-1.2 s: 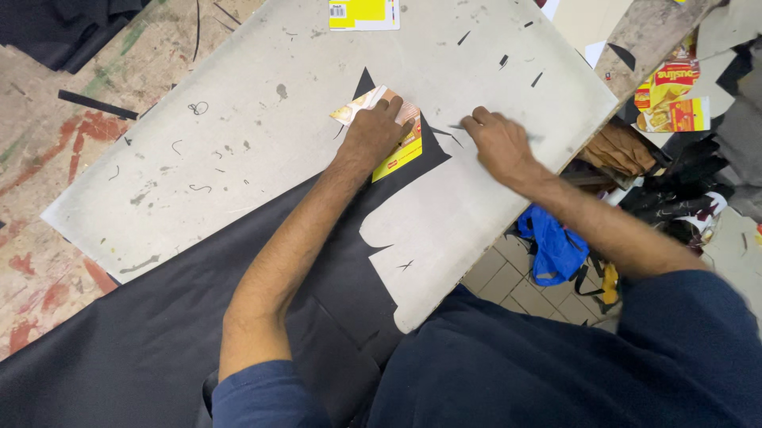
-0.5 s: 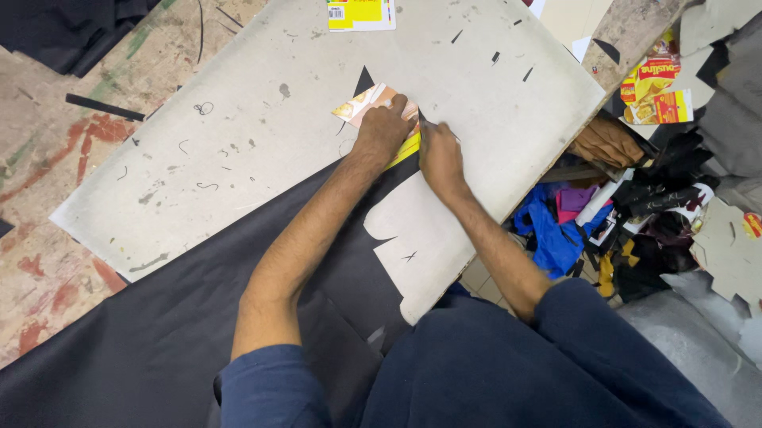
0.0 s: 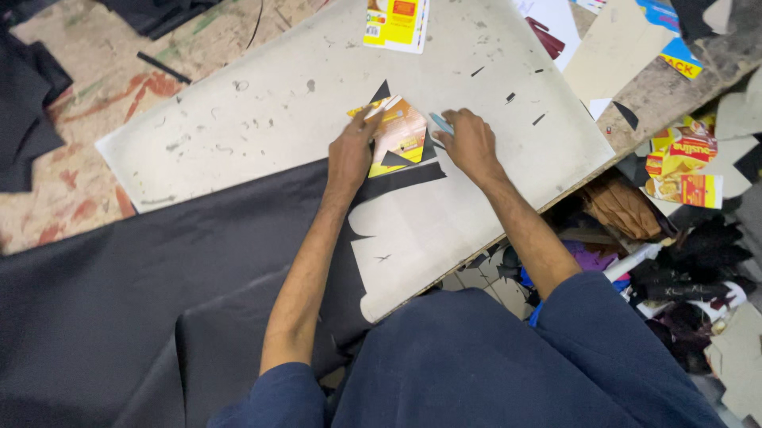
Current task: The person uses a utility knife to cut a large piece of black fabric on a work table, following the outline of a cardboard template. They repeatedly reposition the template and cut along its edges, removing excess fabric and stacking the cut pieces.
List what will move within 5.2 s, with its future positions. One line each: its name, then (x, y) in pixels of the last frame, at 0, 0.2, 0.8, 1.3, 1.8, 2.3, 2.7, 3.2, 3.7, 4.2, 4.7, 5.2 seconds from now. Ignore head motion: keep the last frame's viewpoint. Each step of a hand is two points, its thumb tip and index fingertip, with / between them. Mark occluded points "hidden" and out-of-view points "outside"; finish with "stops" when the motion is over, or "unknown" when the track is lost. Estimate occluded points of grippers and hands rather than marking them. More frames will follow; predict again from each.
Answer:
orange and yellow cardboard template: (396, 134) (384, 133) (434, 82) (354, 105) (328, 151) (334, 148) stops
light blue utility knife: (442, 124) (405, 127) (458, 73) (400, 97) (352, 131) (366, 187) (367, 190) (367, 189) (370, 189) (369, 184) (370, 177) (372, 174)
chevron-shaped black fabric piece: hidden hidden (432, 112) (454, 65) stops
left hand: (364, 139)/(378, 115) (333, 184)/(331, 161) (360, 187)/(341, 160) (361, 191)/(343, 167) (344, 201)/(330, 193) (337, 192)/(333, 175) (338, 190)/(336, 172) (339, 190)/(337, 171) (340, 190)/(338, 171) (345, 188)/(338, 166) (340, 185)/(339, 161) (338, 180)/(344, 158)
right hand: (438, 136)/(443, 118) (401, 147)/(415, 104) (446, 88)/(458, 72) (392, 112)/(387, 98) (353, 149)/(354, 130) (383, 178)/(362, 162) (385, 190)/(364, 165) (382, 193)/(364, 163) (380, 190)/(366, 162) (383, 187)/(364, 161) (385, 182)/(362, 159) (386, 181)/(363, 159)

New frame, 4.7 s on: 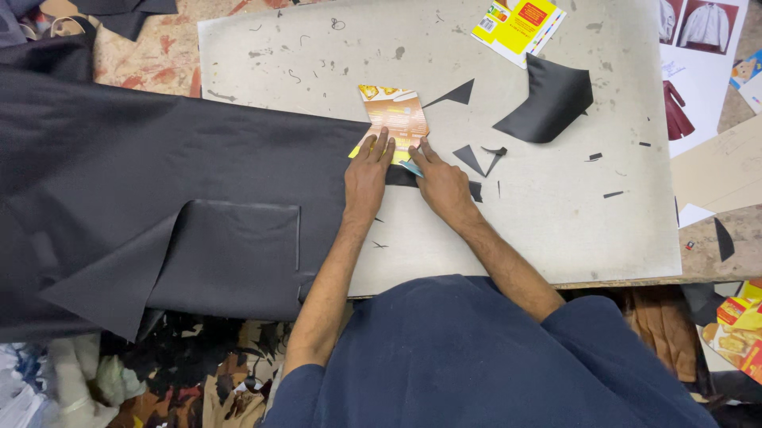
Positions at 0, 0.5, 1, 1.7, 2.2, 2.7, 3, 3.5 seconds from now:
light blue utility knife: (411, 168) (414, 166) (464, 143) (374, 153) (413, 160) (452, 167) (414, 108) (366, 145)
left hand: (379, 161)/(390, 139) (379, 155)/(395, 138) (392, 138)/(412, 125) (410, 138)/(402, 104) (410, 139)/(397, 103) (403, 136)/(404, 123) (401, 166)/(397, 146) (413, 182)/(406, 154)
right hand: (422, 180)/(412, 148) (424, 179)/(413, 148) (458, 156)/(457, 141) (378, 161)/(370, 154) (381, 169)/(367, 154) (468, 165)/(452, 160) (433, 113)/(418, 105) (378, 144)/(369, 142)

